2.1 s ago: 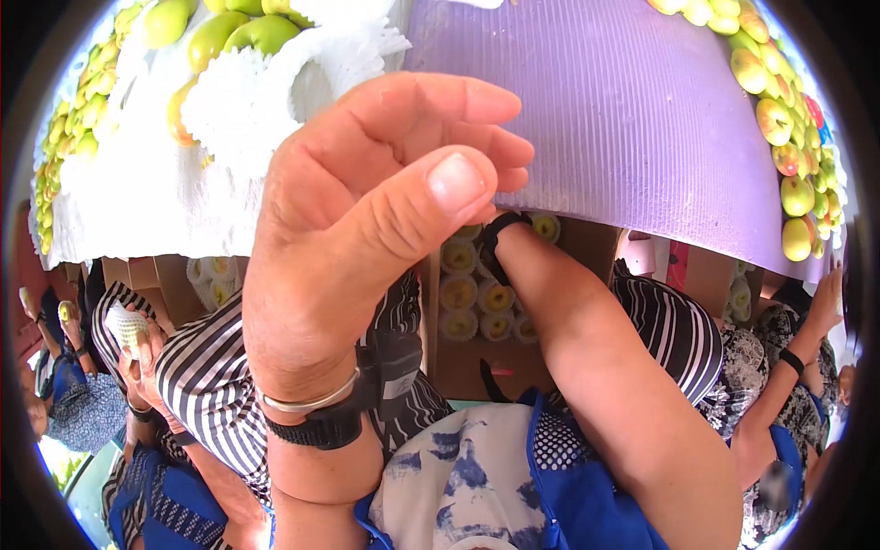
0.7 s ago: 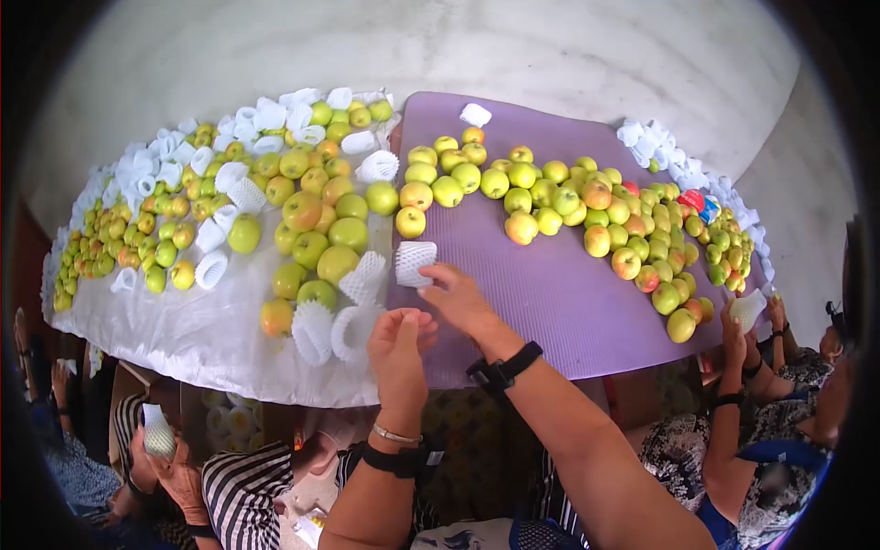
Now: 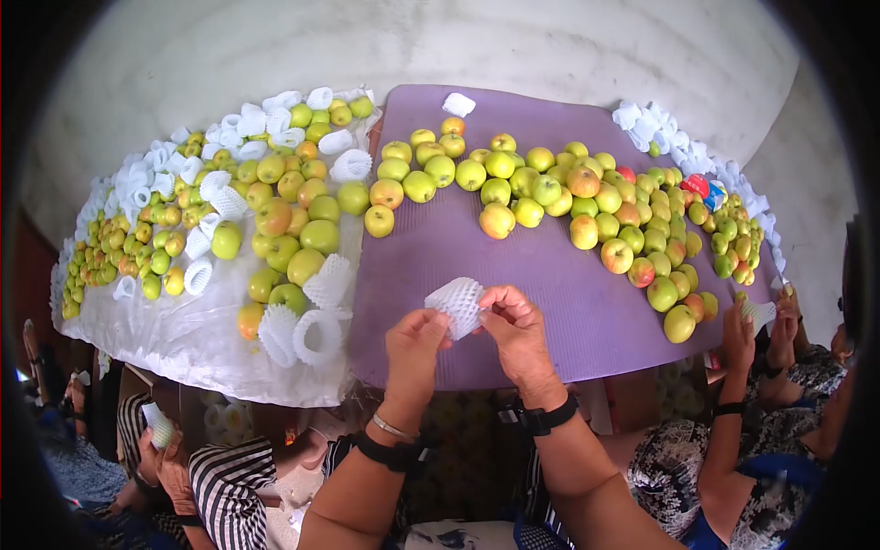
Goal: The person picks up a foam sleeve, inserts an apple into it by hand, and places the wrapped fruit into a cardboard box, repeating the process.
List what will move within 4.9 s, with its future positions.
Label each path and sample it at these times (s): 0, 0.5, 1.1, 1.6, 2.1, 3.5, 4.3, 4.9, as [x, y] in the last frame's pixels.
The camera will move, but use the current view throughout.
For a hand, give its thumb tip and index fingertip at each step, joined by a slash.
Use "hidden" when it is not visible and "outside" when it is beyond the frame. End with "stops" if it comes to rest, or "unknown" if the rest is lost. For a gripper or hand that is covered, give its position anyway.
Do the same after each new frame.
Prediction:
white foam net sleeve: [455, 305] [482, 307] [481, 311] [488, 318] [463, 310] [477, 310] [508, 316] [454, 354]
left hand: [446, 318]/[447, 313] [463, 331]/[460, 323] [462, 333]/[464, 325] [463, 328]/[465, 315] [439, 318]/[443, 313] [431, 313]/[432, 310] [467, 344]/[460, 327] [449, 339]/[459, 337]
right hand: [480, 315]/[481, 304] [462, 344]/[485, 311] [498, 318]/[494, 303] [504, 302]/[502, 302] [486, 314]/[495, 307] [477, 323]/[471, 304] [498, 305]/[489, 297] [437, 386]/[430, 373]

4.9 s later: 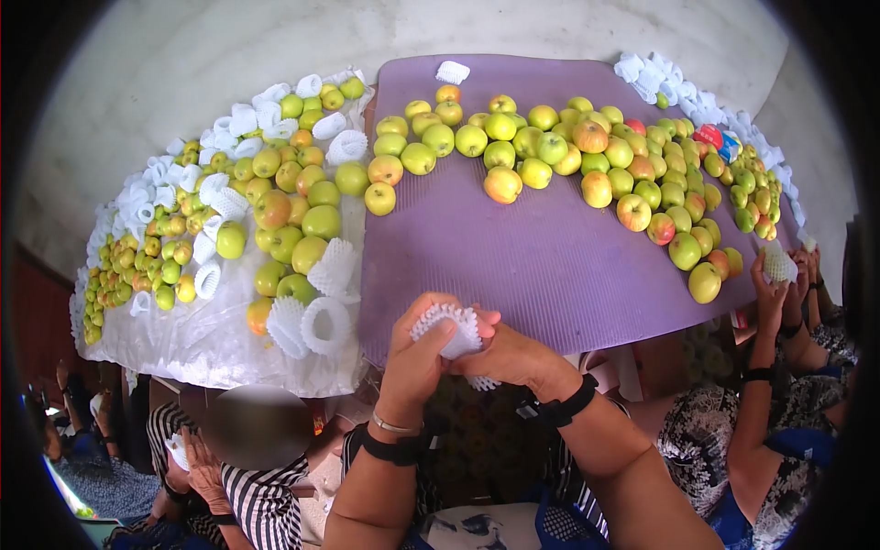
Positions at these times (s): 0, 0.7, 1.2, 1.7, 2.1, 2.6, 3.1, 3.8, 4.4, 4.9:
white foam net sleeve: [454, 334] [448, 381] [475, 387] [483, 386] [470, 311] [459, 308] [452, 316] [418, 288] [412, 286] [407, 278]
yellow-green apple: [634, 212] [634, 212] [634, 212] [634, 212] [634, 212] [634, 212] [634, 212] [632, 211] [618, 229] [577, 232]
left hand: [451, 317]/[462, 313] [422, 371]/[435, 399] [462, 451]/[455, 459] [451, 440]/[455, 450] [424, 298]/[468, 280] [433, 294]/[443, 283] [428, 300]/[435, 292] [381, 284]/[390, 280] [378, 282]/[385, 275] [395, 280]/[390, 280]
right hand: [447, 367]/[439, 353] [426, 364]/[439, 357] [425, 356]/[466, 364] [443, 363]/[470, 363] [459, 326]/[467, 323] [472, 334]/[474, 321] [471, 341]/[472, 309] [635, 197]/[641, 182] [611, 224]/[625, 207] [578, 245]/[567, 217]

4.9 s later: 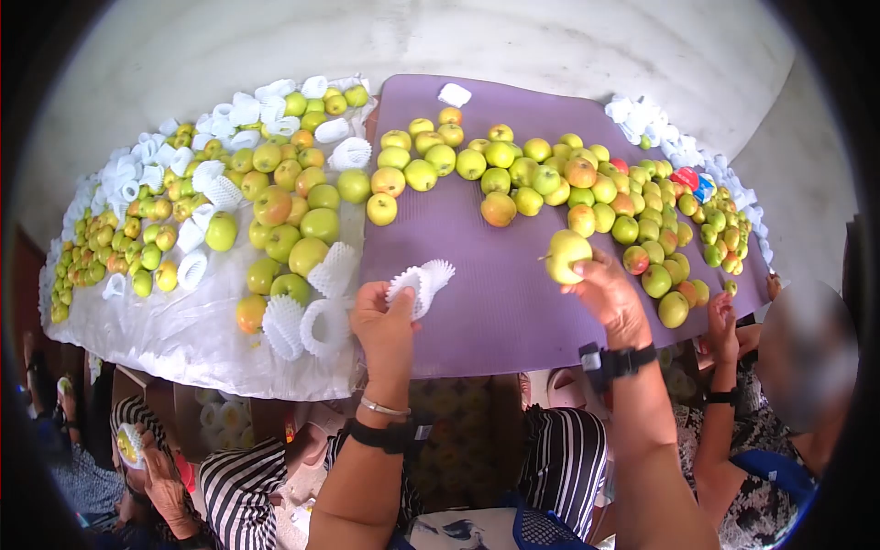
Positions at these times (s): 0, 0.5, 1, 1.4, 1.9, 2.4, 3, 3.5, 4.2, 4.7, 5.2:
white foam net sleeve: [418, 286] [428, 278] [439, 284] [447, 290] [456, 283] [461, 290] [461, 286] [460, 279] [471, 307] [474, 306] [482, 304]
yellow-green apple: [568, 257] [456, 332] [481, 293] [480, 296] [476, 299] [465, 303] [456, 302] [445, 296] [455, 316] [459, 314] [466, 314]
left hand: [406, 287]/[401, 287] [423, 290]/[410, 295] [451, 306]/[445, 301] [439, 300]/[437, 296] [459, 309]/[457, 303] [475, 319]/[447, 285] [467, 312]/[441, 275] [453, 305]/[431, 273] [446, 304]/[455, 289] [435, 298]/[461, 292] [465, 307]/[461, 283]
right hand: [575, 268]/[563, 243] [479, 348]/[450, 290] [499, 302]/[476, 272] [481, 308]/[480, 276] [466, 322]/[490, 277] [465, 324]/[491, 275] [489, 303]/[494, 287] [474, 323]/[479, 303] [506, 293]/[515, 288] [503, 294]/[508, 286] [497, 291]/[498, 282]

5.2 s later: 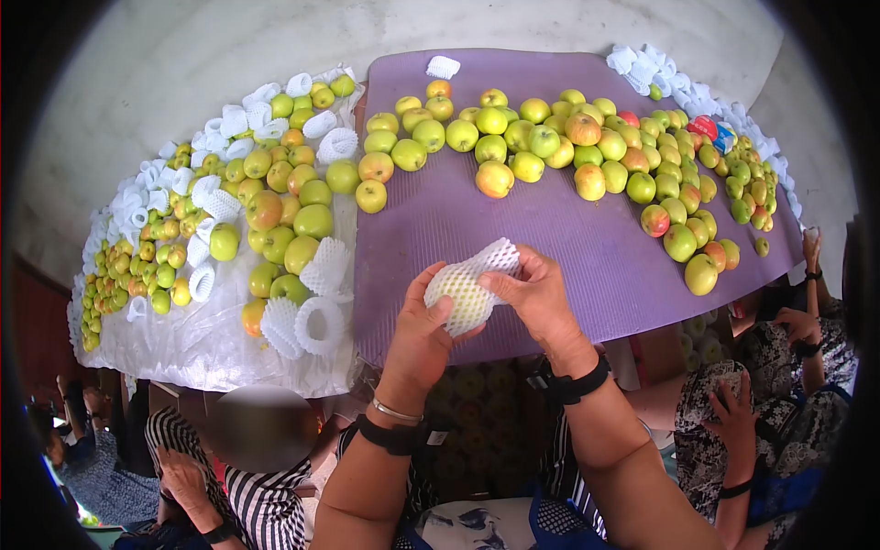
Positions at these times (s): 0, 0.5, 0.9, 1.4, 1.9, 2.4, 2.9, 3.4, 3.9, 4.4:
white foam net sleeve: [467, 289] [456, 292] [434, 280] [430, 277] [438, 290] [458, 302] [448, 306] [435, 315] [428, 311] [437, 321]
yellow-green apple: [459, 298] [454, 301] [431, 290] [431, 280] [442, 291] [460, 305] [448, 306] [436, 315] [432, 311] [440, 321]
left hand: [444, 296]/[445, 267] [462, 301]/[446, 266] [424, 293]/[415, 264] [394, 287]/[422, 266] [390, 290]/[424, 259] [411, 284]/[441, 266] [450, 303]/[446, 282] [459, 317]/[452, 292] [414, 298]/[433, 283] [410, 295]/[437, 282]
right hand: [484, 274]/[486, 262] [477, 287]/[471, 266] [442, 311]/[432, 291] [435, 326]/[426, 317] [464, 289]/[483, 250] [496, 260]/[486, 264] [485, 260]/[481, 280] [477, 276]/[475, 271] [451, 339]/[442, 252] [453, 357]/[425, 291]

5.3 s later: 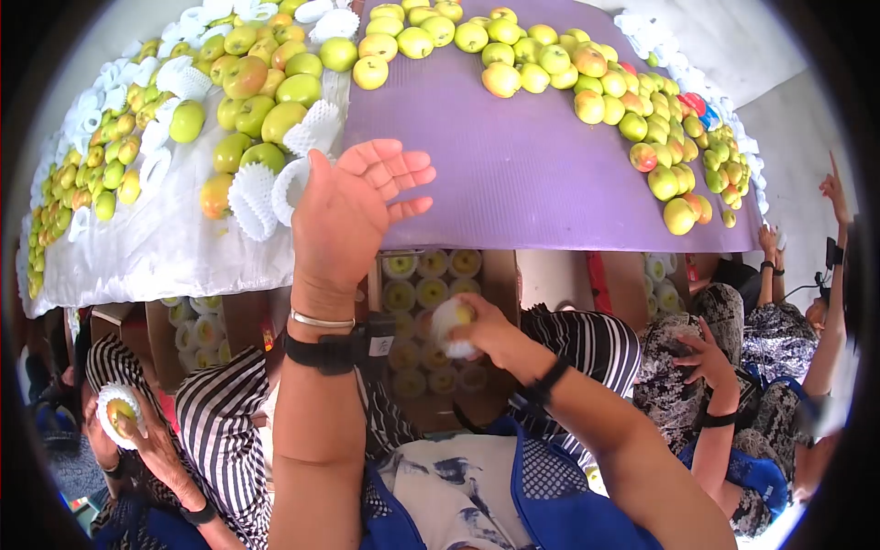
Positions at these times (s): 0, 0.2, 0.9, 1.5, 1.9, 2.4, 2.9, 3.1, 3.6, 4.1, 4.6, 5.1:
white foam net sleeve: [454, 327] [443, 287] hidden hidden hidden hidden hidden hidden hidden hidden hidden hidden
yellow-green apple: [458, 323] [446, 286] hidden hidden hidden hidden hidden hidden hidden hidden hidden hidden
white foam net sleeve: [314, 131] [314, 131] [314, 131] [314, 131] [314, 131] [314, 131] [319, 133] [364, 112] [435, 177] [452, 168] [458, 163] [443, 168]
left hand: [308, 147]/[398, 146] [279, 166]/[375, 156] [224, 201]/[322, 166] [230, 192]/[320, 163] [244, 179]/[325, 156] [273, 182]/[299, 192] [273, 182]/[294, 193] [307, 165]/[326, 175] [424, 152]/[434, 148] [428, 137]/[450, 143] [449, 134]/[457, 139] [433, 121]/[449, 117]
right hand: [449, 338]/[453, 306] [435, 285]/[445, 271] [436, 270]/[440, 261] [432, 270]/[436, 264] [431, 281]/[435, 276] [403, 286]/[409, 287] [318, 127]/[331, 111] [393, 103]/[390, 94] [469, 172]/[468, 145] [510, 176]/[512, 163] [472, 183]/[492, 119] [460, 208]/[449, 186]

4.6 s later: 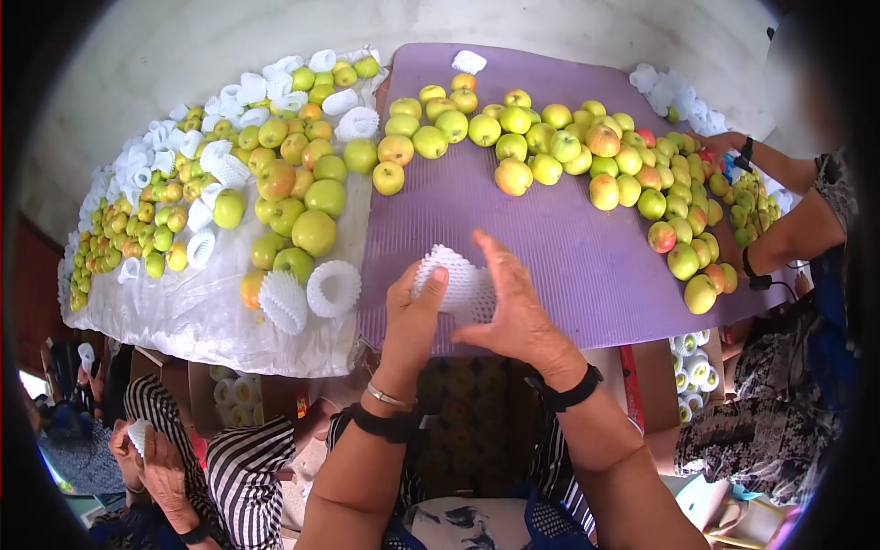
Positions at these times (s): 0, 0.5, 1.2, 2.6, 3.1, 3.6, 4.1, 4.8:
white foam net sleeve: [455, 285] [444, 287] hidden [420, 321] [457, 274] [435, 277] [417, 262] [402, 259]
yellow apple with red blush: [513, 176] [513, 176] [513, 176] [513, 176] [513, 176] [513, 176] [509, 186] [514, 220]
left hand: [439, 265]/[451, 265] [418, 260]/[441, 246] [442, 325]/[457, 365] [328, 283]/[368, 317] [385, 269]/[416, 250] [396, 274]/[405, 267] [385, 273]/[383, 269] [390, 268]/[384, 266]
right hand: [465, 306]/[481, 244] [460, 323]/[451, 302] [433, 325]/[456, 330] [436, 334]/[434, 314] [491, 283]/[487, 262] [503, 240]/[503, 227] [496, 192]/[501, 167] [515, 224]/[506, 200]

